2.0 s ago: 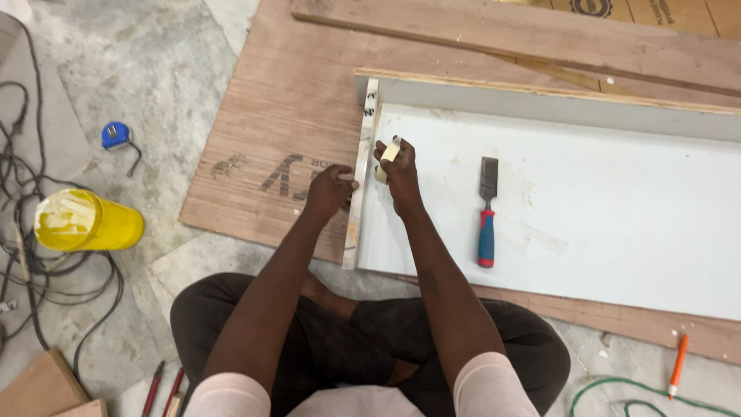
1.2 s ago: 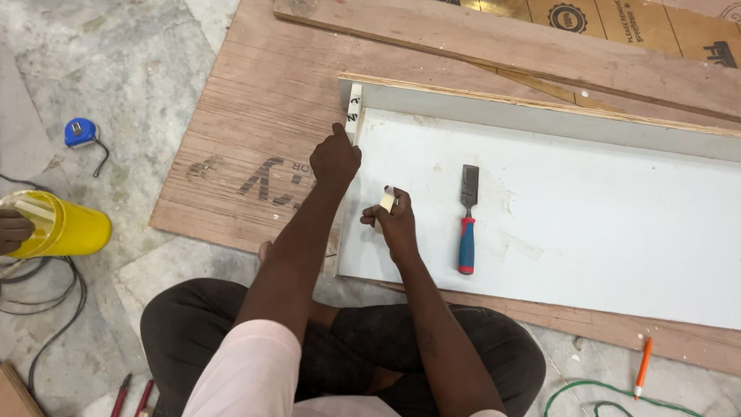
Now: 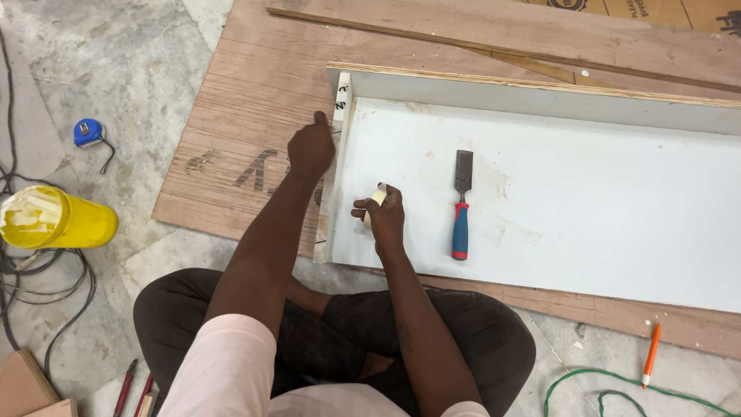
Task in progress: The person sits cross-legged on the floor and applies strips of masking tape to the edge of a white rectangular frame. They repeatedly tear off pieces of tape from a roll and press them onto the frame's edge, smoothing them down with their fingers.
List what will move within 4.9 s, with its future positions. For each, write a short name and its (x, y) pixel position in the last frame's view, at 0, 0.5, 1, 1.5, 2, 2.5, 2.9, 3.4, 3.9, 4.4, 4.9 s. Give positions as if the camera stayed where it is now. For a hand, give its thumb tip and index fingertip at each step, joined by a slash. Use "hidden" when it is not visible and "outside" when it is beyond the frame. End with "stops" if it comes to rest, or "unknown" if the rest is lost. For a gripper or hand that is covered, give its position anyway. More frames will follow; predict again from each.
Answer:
roll of cream masking tape: (375, 203) (374, 200) (382, 199) (368, 198) (375, 202) (341, 198) (338, 209) (337, 235) (345, 228) stops
left hand: (331, 130)/(321, 125) (342, 150)/(322, 142) (312, 142)/(317, 145) (324, 173)/(303, 151) (326, 223)/(310, 198) (317, 202)/(314, 191) (319, 203)/(316, 190) (319, 202)/(317, 190) (317, 202)/(315, 191) (317, 205)/(314, 195) (326, 193)/(311, 184)
right hand: (369, 203)/(379, 187) (367, 203)/(377, 186) (368, 202)/(380, 186) (353, 203)/(366, 186) (367, 203)/(378, 187) (333, 210)/(349, 179) (330, 223)/(343, 190) (329, 248)/(340, 214) (334, 241)/(347, 210) (337, 245)/(347, 217) (330, 239)/(347, 216)

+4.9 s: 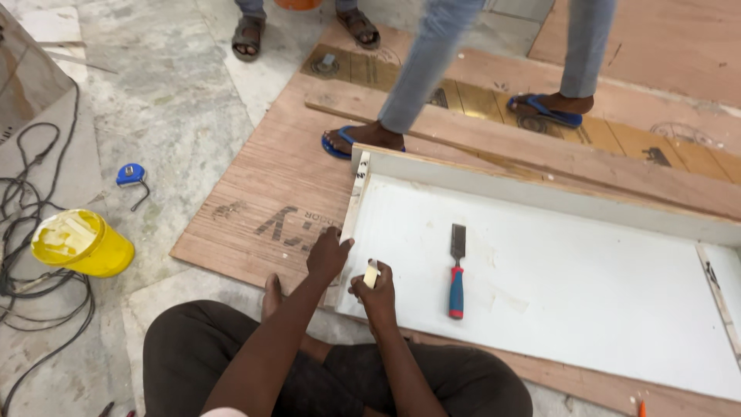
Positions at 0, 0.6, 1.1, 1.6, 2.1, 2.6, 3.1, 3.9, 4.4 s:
roll of cream masking tape: (370, 276) (375, 269) (352, 277) (359, 257) (381, 209) (382, 211) (383, 214) (384, 223) (384, 227)
left hand: (352, 242)/(338, 234) (298, 250)/(299, 265) (354, 270)/(350, 255) (353, 246)/(352, 244) (351, 202)/(349, 204) (349, 199)/(350, 200) (348, 200)/(349, 200) (349, 203)/(351, 204) (353, 209)/(351, 210)
right hand: (355, 279)/(370, 263) (361, 272)/(376, 254) (346, 284)/(352, 257) (354, 261)/(367, 233) (372, 206)/(375, 205) (376, 202)/(376, 206) (377, 203)/(376, 208) (368, 207)/(374, 215) (364, 210)/(371, 218)

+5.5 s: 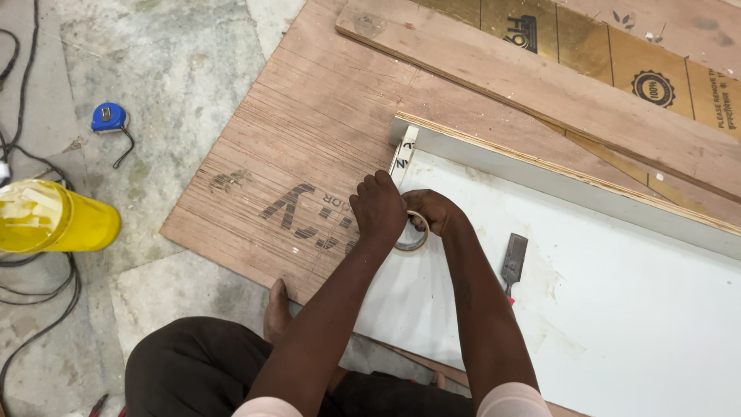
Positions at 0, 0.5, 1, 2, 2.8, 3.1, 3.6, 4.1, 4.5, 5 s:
roll of cream masking tape: (410, 231) (421, 221) (400, 224) (411, 263) (409, 246) (410, 239) (410, 237) (417, 244) (418, 253) (409, 257)
left hand: (397, 199)/(384, 186) (389, 195)/(383, 188) (375, 190)/(388, 205) (379, 238)/(377, 232) (380, 216)/(376, 224) (377, 211)/(374, 219) (375, 209)/(374, 216) (375, 209)/(373, 217) (385, 215)/(382, 220) (380, 216)/(372, 218)
right hand: (401, 205)/(397, 208) (436, 200)/(431, 202) (394, 228)/(411, 207) (409, 260)/(415, 228) (401, 238)/(403, 231) (403, 227)/(404, 224) (401, 224)/(403, 225) (401, 222)/(404, 223) (399, 223)/(406, 232) (393, 226)/(401, 237)

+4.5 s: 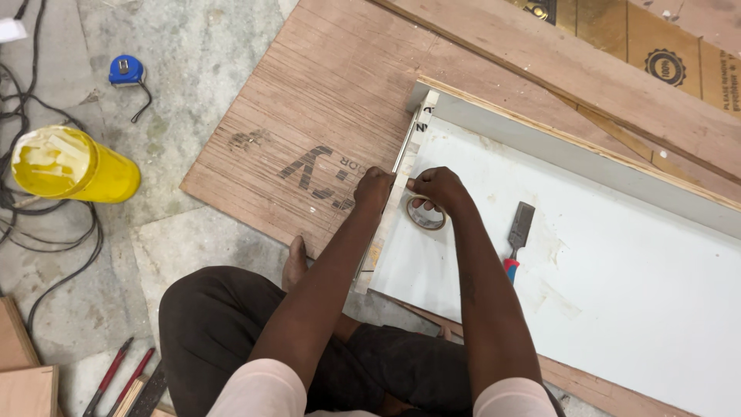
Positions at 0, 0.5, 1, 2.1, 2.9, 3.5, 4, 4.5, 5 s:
roll of cream masking tape: (426, 213) (416, 217) (414, 213) (433, 196) (417, 201) (422, 237) (411, 228) (416, 209) (413, 213)
left hand: (394, 175)/(390, 181) (388, 177)/(380, 179) (407, 180)/(391, 170) (408, 172)/(385, 178) (372, 176)/(373, 202) (396, 218)/(385, 211) (401, 208)/(389, 210) (381, 185)/(375, 194) (379, 180)/(374, 190)
right hand: (409, 183)/(415, 193) (402, 186)/(408, 198) (404, 184)/(403, 188) (426, 199)/(445, 182) (415, 200)/(431, 184) (415, 242)/(421, 215) (408, 231)/(427, 193) (408, 202)/(410, 193) (412, 198)/(412, 196)

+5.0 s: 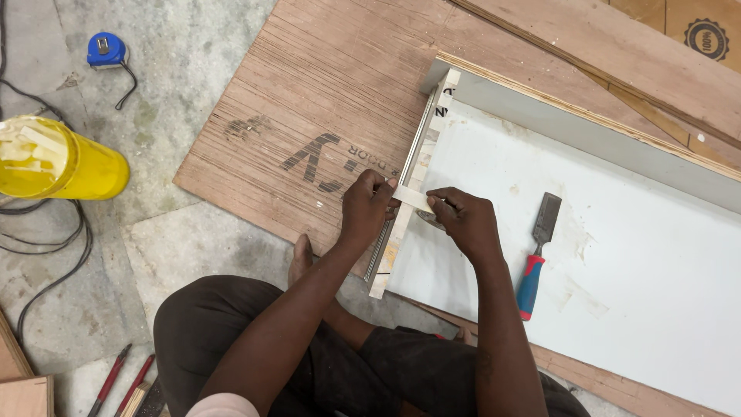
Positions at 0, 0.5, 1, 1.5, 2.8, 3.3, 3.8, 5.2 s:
roll of cream masking tape: (432, 215) (432, 212) (431, 213) (442, 228) (428, 226) (416, 223) (469, 213) (420, 211)
left hand: (394, 181)/(389, 191) (394, 179)/(389, 189) (392, 180)/(387, 191) (393, 192)/(391, 201) (412, 199)/(397, 189) (402, 194)/(392, 185) (405, 195)/(386, 177) (394, 194)/(395, 183)
right hand: (431, 200)/(431, 197) (430, 198)/(430, 195) (424, 199)/(426, 197) (417, 204)/(424, 205) (414, 201)/(411, 202) (413, 199)/(407, 201) (467, 199)/(476, 189) (414, 225)/(434, 195)

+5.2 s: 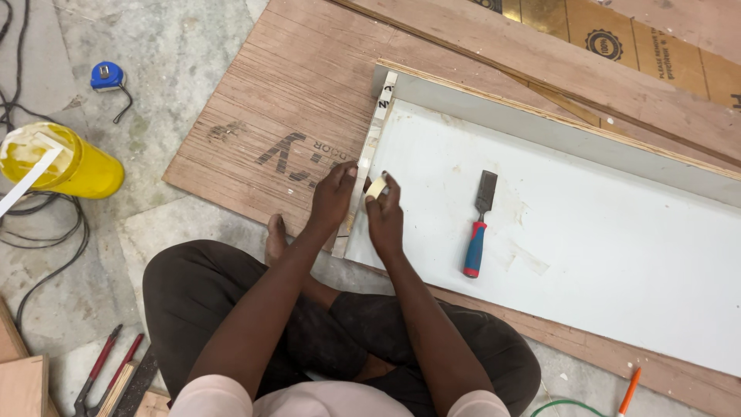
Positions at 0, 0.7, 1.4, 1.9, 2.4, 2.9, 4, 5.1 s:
roll of cream masking tape: (376, 189) (396, 213) (391, 213) (387, 212) (389, 219) (390, 216) (403, 246) (410, 269)
left hand: (351, 170)/(354, 165) (367, 179)/(356, 163) (363, 198)/(348, 195) (363, 197)/(349, 195) (363, 191)/(350, 198) (362, 193)/(347, 187) (310, 212)/(312, 224) (353, 226)/(362, 216)
right hand: (372, 200)/(388, 176) (390, 212)/(406, 197) (385, 213)/(400, 196) (381, 213)/(396, 195) (382, 216)/(398, 200) (385, 213)/(400, 198) (402, 239)/(410, 219) (399, 270)/(417, 236)

